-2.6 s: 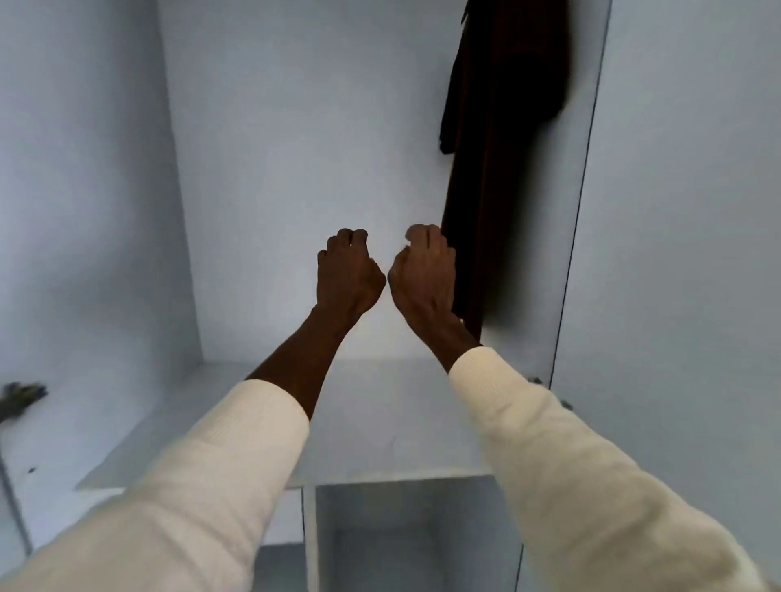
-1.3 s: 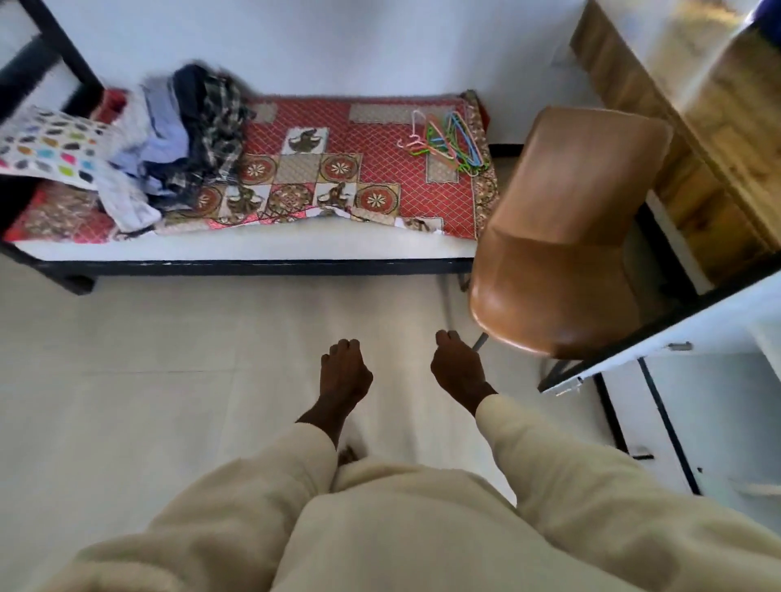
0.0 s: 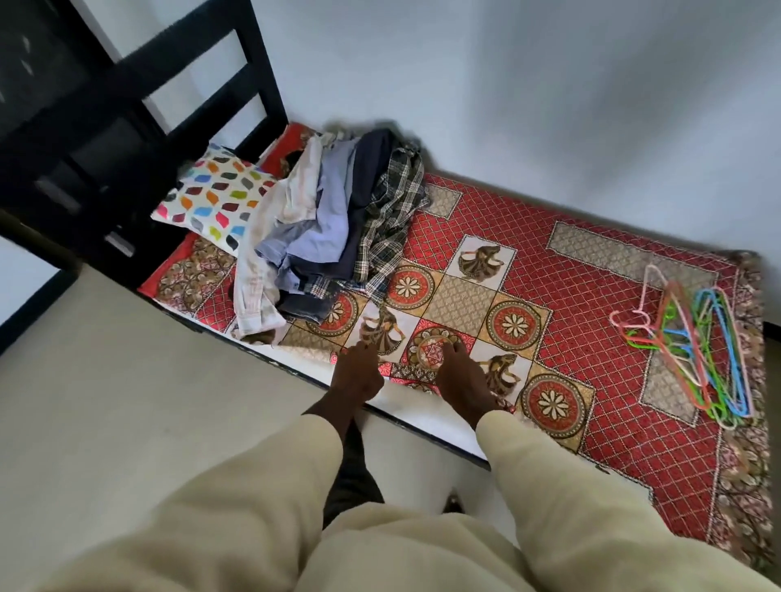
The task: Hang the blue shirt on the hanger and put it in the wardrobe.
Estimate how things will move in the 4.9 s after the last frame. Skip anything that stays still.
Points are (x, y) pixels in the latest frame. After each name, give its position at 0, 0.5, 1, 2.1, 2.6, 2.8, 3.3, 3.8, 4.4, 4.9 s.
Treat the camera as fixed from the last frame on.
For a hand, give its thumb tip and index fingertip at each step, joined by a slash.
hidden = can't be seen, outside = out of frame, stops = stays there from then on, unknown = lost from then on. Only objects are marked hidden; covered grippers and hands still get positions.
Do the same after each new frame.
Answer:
light blue button-up shirt: (323, 214) (323, 214) (332, 205) (336, 209) (415, 218) (474, 252) (539, 297) (527, 291) (532, 267) (522, 258)
left hand: (371, 370)/(371, 353) (308, 231)/(307, 221) (300, 204)/(300, 204) (304, 177)/(306, 168) (421, 187)/(413, 174) (474, 165)/(438, 154) (540, 167)/(522, 139) (526, 142)/(528, 121) (532, 55)/(511, 78) (505, 83)/(502, 80)
right hand: (448, 371)/(445, 352) (359, 240)/(362, 236) (336, 203)/(344, 203) (361, 182)/(359, 178) (432, 102)/(437, 138) (535, 149)/(542, 126) (749, 140)/(726, 125) outside outside (726, 133)/(745, 133)

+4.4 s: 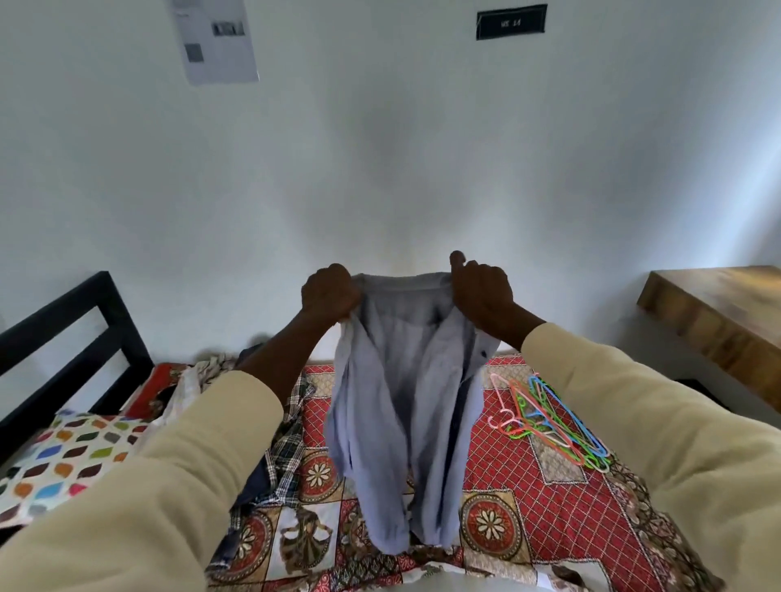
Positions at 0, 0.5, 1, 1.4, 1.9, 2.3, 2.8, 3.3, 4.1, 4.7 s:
light blue button-up shirt: (406, 397) (398, 394) (411, 412) (419, 429) (440, 468) (456, 440) (464, 429) (412, 421) (420, 435) (408, 409)
left hand: (351, 286)/(345, 298) (343, 300)/(341, 299) (377, 310)/(370, 314) (387, 329)/(386, 324) (430, 342)/(440, 344) (449, 354)/(444, 345) (449, 284)/(430, 304) (391, 337)/(385, 309) (372, 363)/(368, 369) (375, 323)/(368, 319)
right hand: (470, 281)/(464, 258) (454, 296)/(460, 294) (459, 281)/(449, 306) (473, 302)/(470, 300) (437, 343)/(436, 348) (460, 296)/(448, 299) (491, 286)/(490, 277) (508, 280)/(497, 268) (469, 357)/(474, 361) (456, 304)/(465, 313)

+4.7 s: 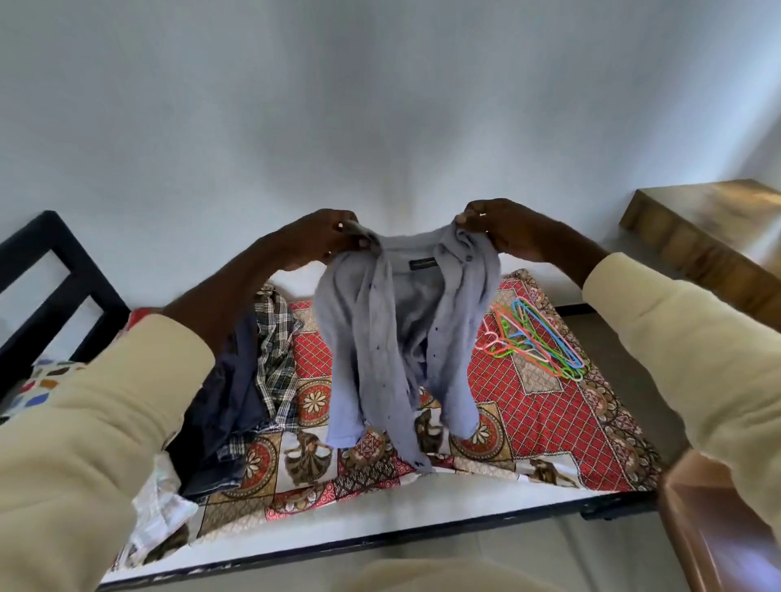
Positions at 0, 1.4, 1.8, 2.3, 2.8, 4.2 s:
light blue button-up shirt: (403, 336) (399, 370) (393, 384) (387, 361) (391, 375) (391, 373)
left hand: (366, 249)/(358, 245) (358, 279)/(353, 279) (368, 361)/(364, 351) (384, 442)/(377, 446) (380, 490)/(379, 488) (354, 445)/(333, 438)
right hand: (452, 224)/(462, 233) (433, 278)/(435, 275) (424, 352)/(423, 344) (410, 439)/(417, 436) (454, 480)/(445, 470) (414, 433)/(417, 414)

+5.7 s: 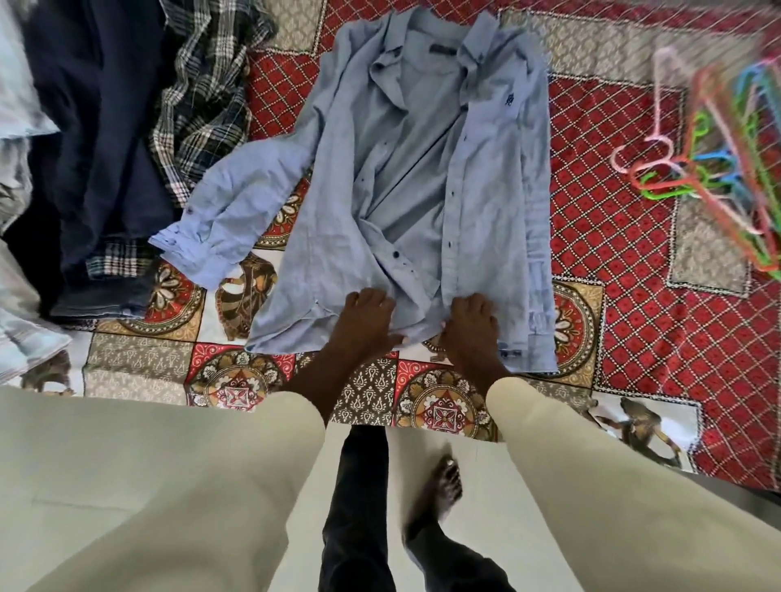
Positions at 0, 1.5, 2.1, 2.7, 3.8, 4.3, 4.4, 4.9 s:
light blue button-up shirt: (415, 195) (466, 155) (466, 155) (466, 155) (446, 172) (465, 148) (464, 150) (458, 154)
coral red plastic hanger: (714, 165) (714, 165) (755, 91) (446, 90) (401, 62) (463, 48) (453, 52) (477, 44)
left hand: (396, 336)/(387, 309) (649, 175)/(651, 153) (642, 111)/(631, 67) (445, 21)/(433, 53) outside/(386, 27) outside/(450, 6) outside/(443, 12) outside/(463, 11)
right hand: (450, 330)/(460, 312) (704, 221)/(715, 205) outside (506, 62)/(499, 60) (563, 51)/(575, 47) (566, 26)/(568, 19) (581, 30)/(584, 21) (518, 16)/outside

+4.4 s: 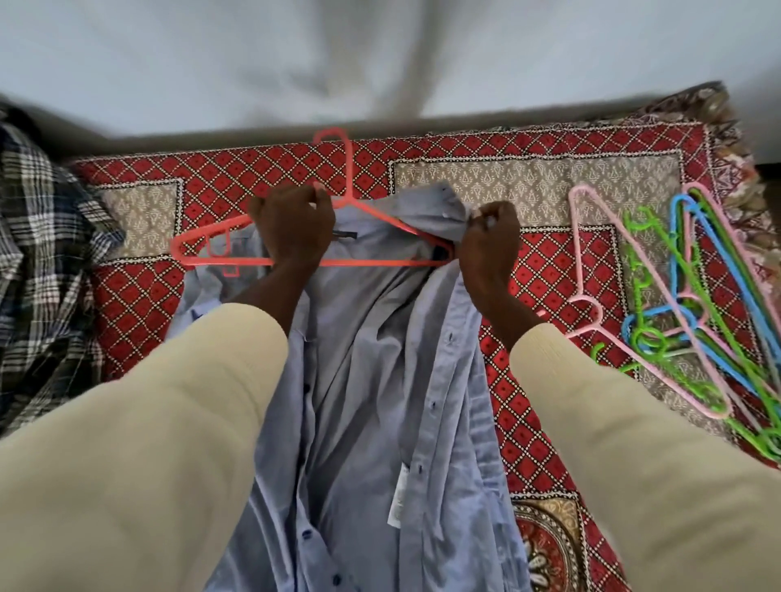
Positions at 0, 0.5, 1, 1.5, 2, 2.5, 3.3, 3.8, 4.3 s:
light blue button-up shirt: (366, 397) (360, 399) (343, 395) (337, 393) (321, 388) (332, 392) (335, 419) (352, 402) (352, 427)
coral red plastic hanger: (342, 229) (366, 220) (370, 194) (364, 208) (352, 227) (368, 212) (374, 245) stops
left hand: (314, 187)/(313, 207) (342, 179)/(335, 210) (294, 263)/(276, 259) (237, 233)/(241, 245) (238, 181)/(238, 194) (309, 261)/(304, 273) (265, 411)/(232, 381) outside/(320, 577) outside
right hand: (477, 220)/(478, 214) (400, 210)/(421, 180) (370, 168)/(375, 180) (363, 191)/(373, 194) (356, 209)/(365, 214) (377, 230)/(415, 210) (380, 379)/(402, 338) (396, 589)/(433, 572) outside

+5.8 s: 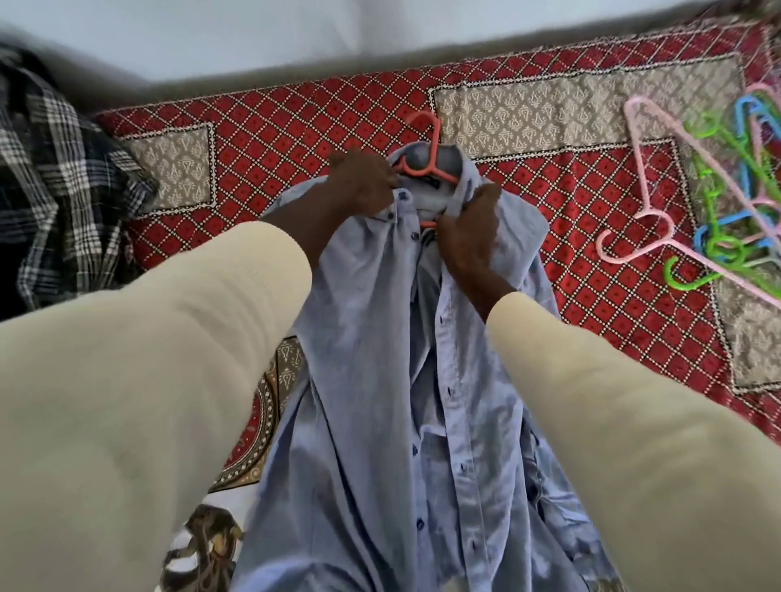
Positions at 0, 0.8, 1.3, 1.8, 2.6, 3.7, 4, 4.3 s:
left hand: (386, 183)/(387, 177) (418, 207)/(412, 208) (417, 209)/(418, 213) (425, 212)/(416, 210) (436, 211)/(414, 210) (389, 201)/(389, 202) (396, 276)/(398, 261) (420, 236)/(416, 244)
right hand: (453, 215)/(469, 201) (427, 220)/(432, 219) (424, 222)/(423, 218) (435, 218)/(428, 224) (425, 215)/(422, 227) (436, 228)/(442, 242) (445, 246)/(440, 237) (439, 252)/(445, 253)

